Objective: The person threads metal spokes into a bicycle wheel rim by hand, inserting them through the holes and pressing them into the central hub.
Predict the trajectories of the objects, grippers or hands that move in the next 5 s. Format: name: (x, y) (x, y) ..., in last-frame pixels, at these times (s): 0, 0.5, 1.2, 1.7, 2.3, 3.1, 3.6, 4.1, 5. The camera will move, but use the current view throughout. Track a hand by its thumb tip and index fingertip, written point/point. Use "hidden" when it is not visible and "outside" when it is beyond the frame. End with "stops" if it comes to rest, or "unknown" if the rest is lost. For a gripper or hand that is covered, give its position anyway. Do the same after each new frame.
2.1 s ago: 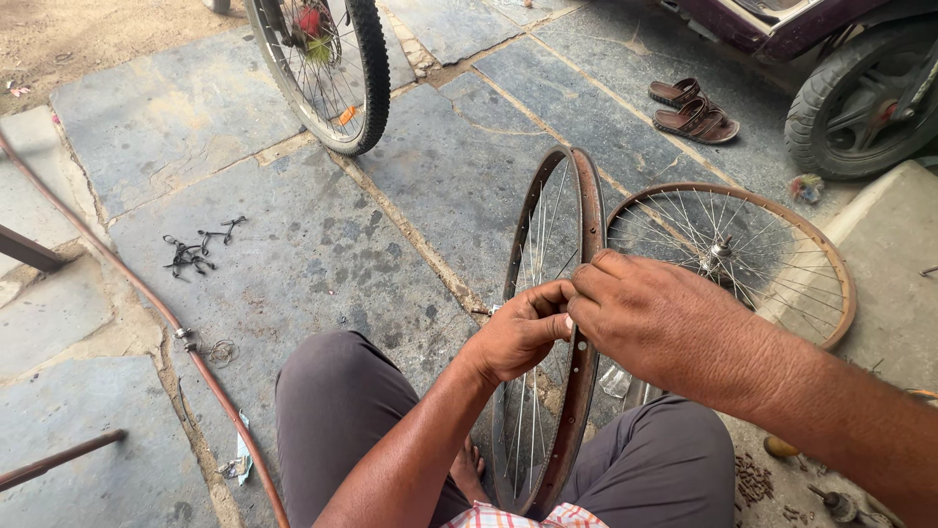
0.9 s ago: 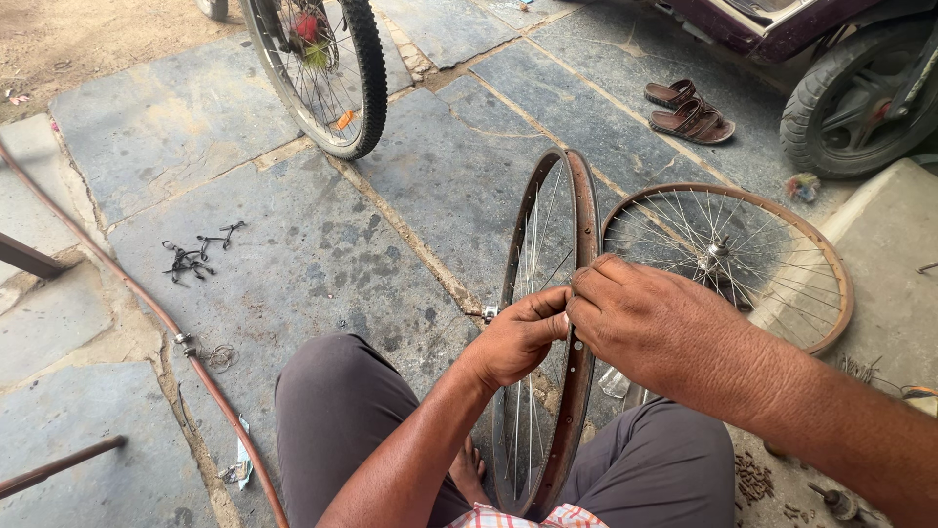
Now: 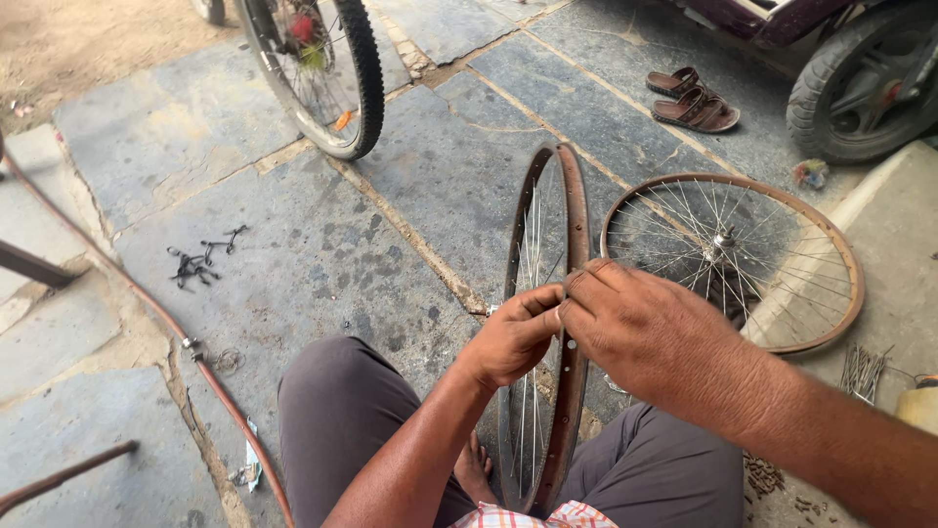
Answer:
partly spoked bicycle wheel with dark rusty rim: (545, 329) (559, 310) (532, 305) (562, 288) (559, 284) (564, 298) (592, 294) (589, 298) (603, 291)
left hand: (565, 316)/(585, 302) (524, 254)/(529, 247) (544, 137)/(544, 146) (564, 178)/(567, 163) (564, 178)/(567, 162) (562, 185)/(561, 205) (579, 227)/(590, 215) (581, 234)/(590, 228) (582, 233)/(589, 225)
right hand: (589, 333)/(575, 315) (587, 337)/(585, 296) (584, 335)/(589, 316) (541, 264)/(540, 269) (544, 273)/(560, 265) (533, 281)/(540, 256) (533, 269)/(536, 271) (531, 272)/(532, 272) (537, 215)/(538, 206)

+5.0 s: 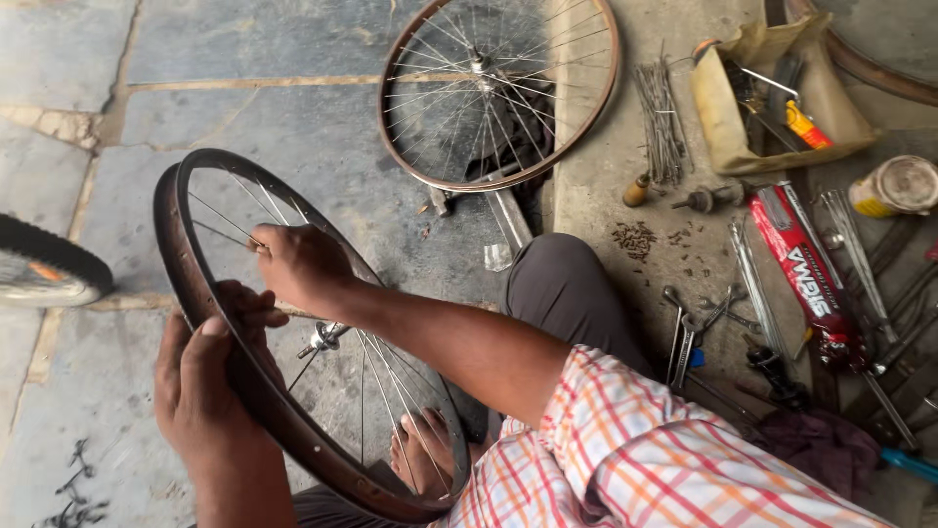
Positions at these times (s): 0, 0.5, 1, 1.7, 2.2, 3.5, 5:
partly spoked bicycle wheel with dark rusty rim: (312, 337) (302, 309) (314, 301) (277, 383) (250, 416) (271, 436) (277, 411)
left hand: (212, 327)/(230, 293) (258, 368)/(266, 342) (283, 354)/(289, 322) (300, 379)/(292, 347) (302, 400)/(291, 358) (315, 387)/(323, 374) (303, 377)/(336, 340)
right hand: (255, 254)/(250, 242) (563, 220)/(560, 208) (622, 248)/(623, 242) (376, 309)/(364, 289) (259, 376)/(246, 359) (281, 445)/(239, 426) (307, 417)/(281, 406)

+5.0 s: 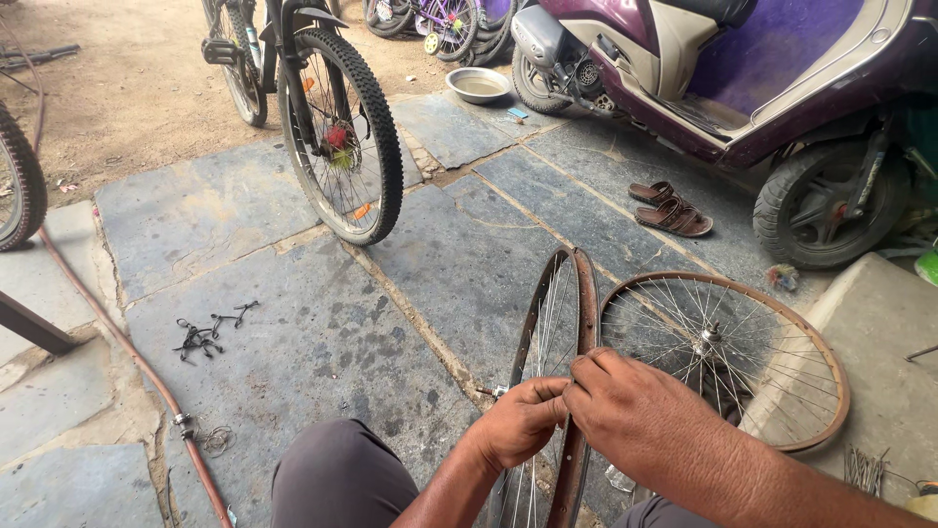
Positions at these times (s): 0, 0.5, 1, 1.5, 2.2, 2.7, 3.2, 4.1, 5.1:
partly spoked bicycle wheel with dark rusty rim: (547, 403) (554, 398) (560, 395) (563, 393) (563, 383) (592, 399) (568, 364) (585, 371) (588, 394)
left hand: (574, 400)/(594, 399) (572, 399)/(591, 393) (574, 406)/(593, 394) (579, 394)/(595, 395) (572, 239)/(542, 240) (565, 270)/(576, 285) (540, 292)/(538, 285) (560, 384)/(548, 368) (605, 425)/(597, 383)
right hand: (600, 425)/(586, 404) (603, 421)/(594, 402) (607, 425)/(603, 410) (597, 424)/(596, 408) (575, 424)/(584, 400) (577, 459)/(584, 420) outside outside (761, 488)/(766, 477)

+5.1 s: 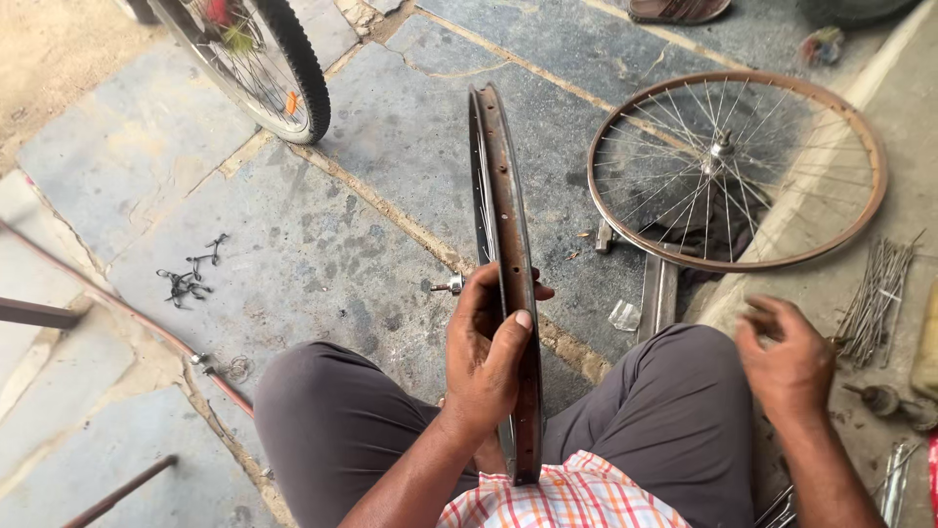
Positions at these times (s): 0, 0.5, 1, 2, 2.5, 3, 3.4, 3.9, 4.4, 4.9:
partly spoked bicycle wheel with dark rusty rim: (504, 285) (489, 307) (476, 305) (466, 312) (471, 328) (464, 330) (475, 315) (489, 307) stops
left hand: (523, 316)/(517, 269) (533, 335)/(532, 278) (528, 333)/(522, 276) (514, 323)/(508, 270) (511, 297)/(521, 286) (500, 297)/(512, 275) (511, 291)/(525, 271) (522, 286)/(535, 270) (524, 280)/(546, 256) (521, 280)/(542, 257)
right hand: (747, 325)/(754, 312) (537, 289)/(535, 266) (531, 287)/(529, 266) (503, 285)/(505, 264) (504, 307)/(475, 279) (491, 317)/(476, 288) (517, 320)/(504, 283) (533, 314)/(532, 283) (538, 319)/(535, 286) (539, 311)/(540, 276)

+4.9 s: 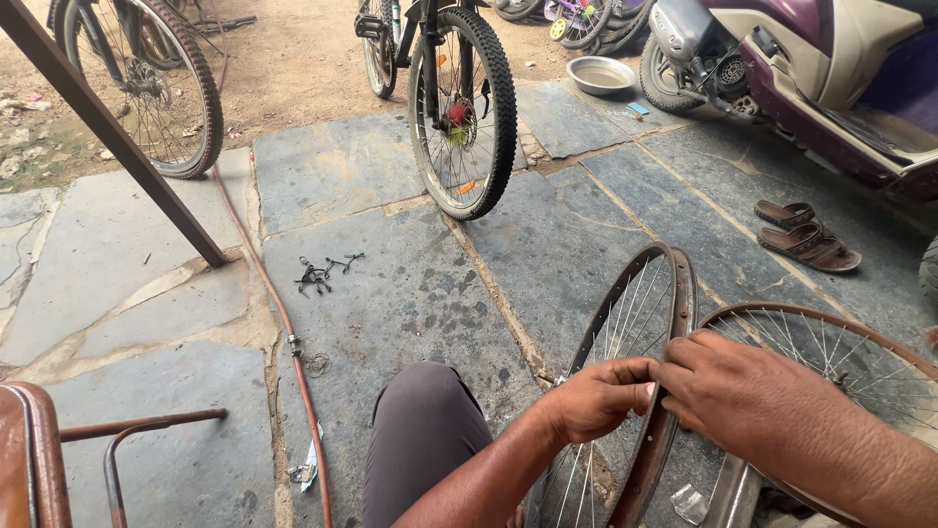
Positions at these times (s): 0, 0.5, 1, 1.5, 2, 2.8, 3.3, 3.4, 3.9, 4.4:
partly spoked bicycle wheel with dark rusty rim: (617, 399) (625, 398) (654, 384) (653, 386) (653, 383) (616, 402) (603, 395) (613, 380) (631, 309) (541, 361)
left hand: (657, 390)/(675, 381) (660, 400)/(679, 390) (642, 383)/(657, 376) (641, 382)/(647, 372) (632, 375)/(648, 368) (610, 356)/(627, 353) (629, 367)/(605, 327) (646, 353)/(617, 300) (614, 277)/(601, 248) (422, 369)/(427, 379)
right hand: (676, 423)/(682, 394) (675, 413)/(674, 385) outside outside outside outside outside outside (657, 465)/(649, 444) (626, 439)/(624, 426)

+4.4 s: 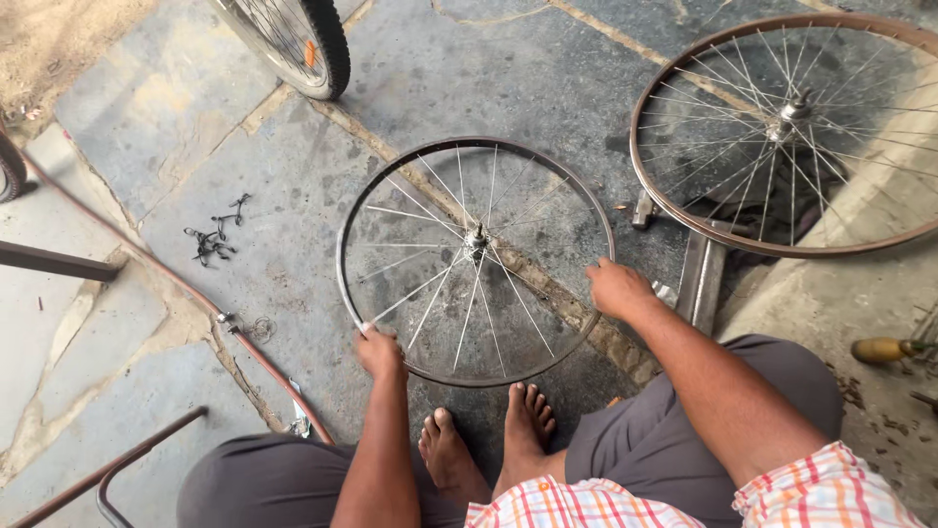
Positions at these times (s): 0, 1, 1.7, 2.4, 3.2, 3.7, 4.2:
partly spoked bicycle wheel with dark rusty rim: (476, 257) (472, 240) (479, 276) stops
left hand: (365, 323)/(377, 327) (364, 338)/(373, 342) (426, 300)/(399, 282) (487, 295)/(452, 249) (481, 284)/(462, 239) (499, 290)/(469, 236) (478, 290)/(462, 238)
right hand: (596, 288)/(592, 274) (609, 233)/(605, 241) (589, 284)/(611, 257) (477, 295)/(469, 245) (489, 276)/(496, 238) (485, 289)/(476, 235) (483, 285)/(487, 236)

